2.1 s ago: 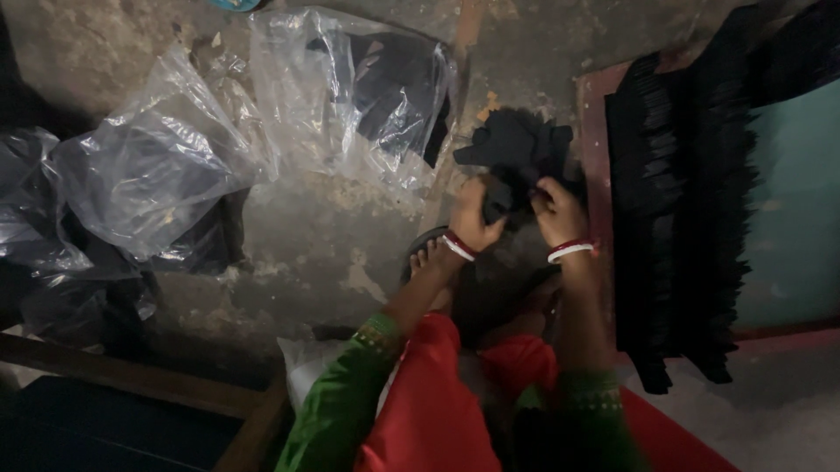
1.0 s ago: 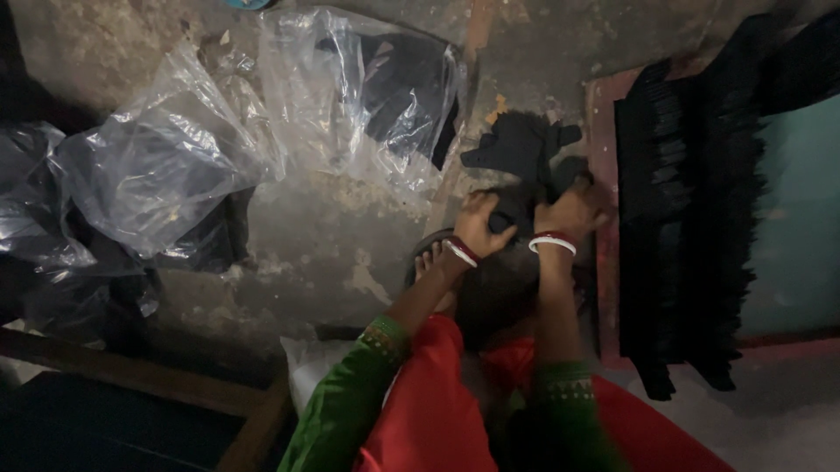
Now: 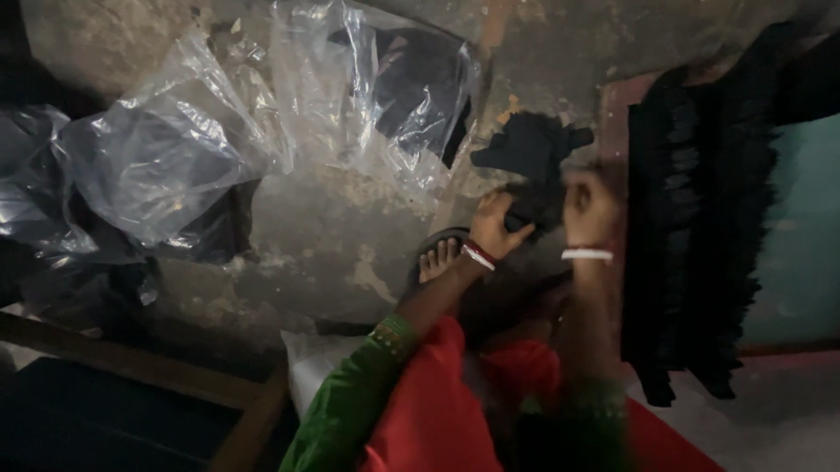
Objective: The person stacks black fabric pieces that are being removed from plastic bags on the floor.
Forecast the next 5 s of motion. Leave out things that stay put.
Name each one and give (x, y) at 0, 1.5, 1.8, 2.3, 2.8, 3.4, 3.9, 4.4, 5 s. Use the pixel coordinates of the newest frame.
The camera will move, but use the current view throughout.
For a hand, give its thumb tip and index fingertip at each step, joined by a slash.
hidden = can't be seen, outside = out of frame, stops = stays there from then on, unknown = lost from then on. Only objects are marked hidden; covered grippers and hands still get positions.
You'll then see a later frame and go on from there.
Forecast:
stack of black fabric pieces: (521, 214) (453, 184) (462, 190) (470, 193) (460, 188) (453, 199) (443, 232) (466, 204) (461, 201)
black fabric piece: (521, 147) (507, 122) (505, 140) (499, 156) (498, 161) (492, 192) (476, 200) hidden hidden
left hand: (530, 225)/(516, 197) (472, 187)/(451, 173) (476, 200)/(458, 182) (484, 202)/(467, 180) (476, 193)/(455, 175) (468, 202)/(458, 186) (459, 230)/(445, 218) (480, 206)/(464, 191) (477, 200)/(456, 180)
right hand: (565, 186)/(567, 177) (482, 139)/(519, 108) (480, 149)/(515, 141) (507, 171)/(508, 149) (500, 186)/(507, 152) (494, 207)/(505, 168) (491, 224)/(493, 192) (494, 197)/(483, 169) (513, 203)/(502, 186)

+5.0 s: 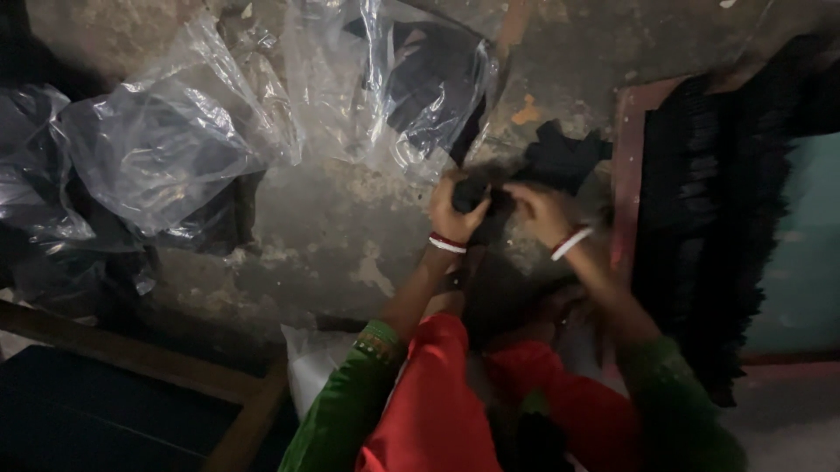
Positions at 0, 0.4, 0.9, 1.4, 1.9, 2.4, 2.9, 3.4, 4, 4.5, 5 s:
stack of black fabric pieces: (471, 195) (470, 199) (460, 181) (458, 187) (489, 206) (491, 199) (492, 198) (495, 201) (496, 203) (498, 205) (493, 211)
black fabric piece: (564, 156) (564, 156) (564, 156) (564, 156) (564, 156) (564, 156) (564, 156) (564, 156) (555, 179) hidden hidden
left hand: (487, 195)/(467, 174) (487, 195)/(470, 180) (481, 180)/(474, 174) (480, 188)/(469, 184) (504, 206)/(495, 187) (502, 210)/(491, 176) (503, 211)/(487, 167) (510, 203)/(498, 175) (516, 207)/(500, 190) (509, 213)/(499, 184) (505, 214)/(499, 182)
right hand: (523, 200)/(512, 182) (545, 202)/(551, 162) (539, 190)/(554, 176) (523, 227)/(511, 203) (556, 204)/(556, 181) (516, 176)/(521, 168) (524, 179)/(530, 175) (530, 203)/(524, 195) (570, 182)/(581, 177) (529, 204)/(528, 191) (487, 240)/(507, 180)

